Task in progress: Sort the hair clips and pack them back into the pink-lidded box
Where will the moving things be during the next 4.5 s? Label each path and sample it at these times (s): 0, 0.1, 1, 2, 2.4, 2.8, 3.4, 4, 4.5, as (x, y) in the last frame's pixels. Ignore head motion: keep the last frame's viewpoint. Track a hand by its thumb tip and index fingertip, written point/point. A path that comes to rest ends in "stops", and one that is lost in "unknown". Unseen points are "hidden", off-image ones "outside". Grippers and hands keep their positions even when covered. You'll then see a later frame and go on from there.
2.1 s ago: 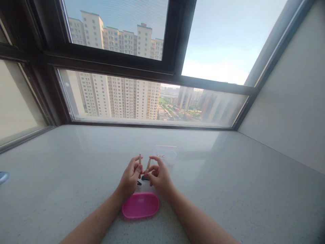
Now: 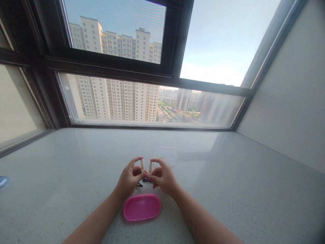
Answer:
beige hair clip: (142, 166) (143, 166) (144, 166) (142, 170) (144, 171) (146, 174) (143, 165) stops
beige hair clip: (151, 167) (150, 167) (151, 166) (147, 170) (149, 169) (150, 169) (153, 163) (155, 161) (154, 166)
left hand: (147, 173)/(144, 159) (147, 173)/(145, 158) (148, 173)/(143, 155) (148, 177)/(149, 170) (149, 178)/(148, 171) (152, 183)/(152, 173) (147, 171)/(147, 167) stops
right hand: (147, 178)/(151, 161) (148, 178)/(151, 162) (148, 175)/(150, 160) (152, 178)/(147, 172) (150, 175)/(146, 173) (150, 175)/(146, 175) (153, 167)/(151, 168) (155, 165)/(153, 166) (150, 172)/(149, 171)

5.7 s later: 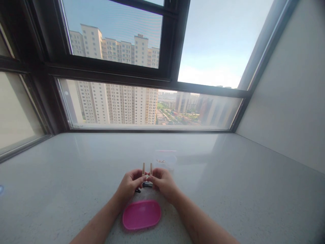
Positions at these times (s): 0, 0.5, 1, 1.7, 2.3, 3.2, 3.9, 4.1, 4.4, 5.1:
left hand: (147, 177)/(149, 175) (147, 177)/(149, 174) (146, 175)/(147, 173) (145, 175)/(146, 171) (144, 174)/(146, 168) (146, 175)/(147, 168) (145, 176)/(144, 166) (145, 176)/(144, 165) (145, 175)/(143, 162) (146, 176)/(145, 165)

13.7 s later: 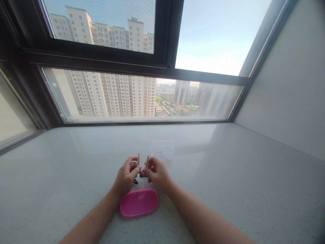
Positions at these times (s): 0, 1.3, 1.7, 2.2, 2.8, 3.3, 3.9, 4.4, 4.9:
left hand: (142, 167)/(141, 162) (141, 166)/(140, 162) (142, 166)/(140, 161) (141, 165)/(140, 158) (141, 165)/(139, 152) (142, 165)/(140, 151) (142, 166)/(141, 152) (143, 166)/(142, 153) (143, 168)/(145, 156)
right hand: (142, 170)/(146, 167) (144, 169)/(146, 164) (144, 170)/(145, 164) (144, 170)/(145, 164) (143, 171)/(144, 164) (143, 171)/(144, 163) (143, 172)/(144, 155) (142, 173)/(144, 157) (141, 173)/(143, 158)

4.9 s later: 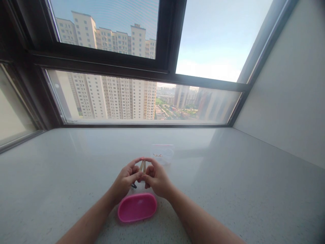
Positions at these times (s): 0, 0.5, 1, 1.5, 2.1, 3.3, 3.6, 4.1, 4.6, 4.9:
beige hair clip: (142, 166) (142, 167) (142, 165) (137, 162) (143, 169) hidden hidden hidden hidden hidden
black snap hair clip: (144, 179) (144, 179) (144, 179) (144, 179) (144, 179) (144, 179) (144, 179) (144, 179) (145, 179) (152, 170)
left hand: (143, 171)/(145, 159) (143, 172)/(146, 159) (142, 171)/(143, 159) (141, 168)/(141, 163) (144, 172)/(149, 167) (138, 167)/(141, 160) (133, 166)/(138, 161) (131, 170)/(139, 170) (129, 183)/(134, 181) (131, 184)/(132, 182)
right hand: (140, 177)/(143, 161) (140, 177)/(142, 162) (141, 176)/(144, 157) (143, 172)/(144, 164) (145, 168)/(147, 168) (162, 157)/(165, 154) (163, 157)/(164, 152) (158, 159)/(156, 157) (146, 183)/(140, 173) (148, 173)/(148, 175)

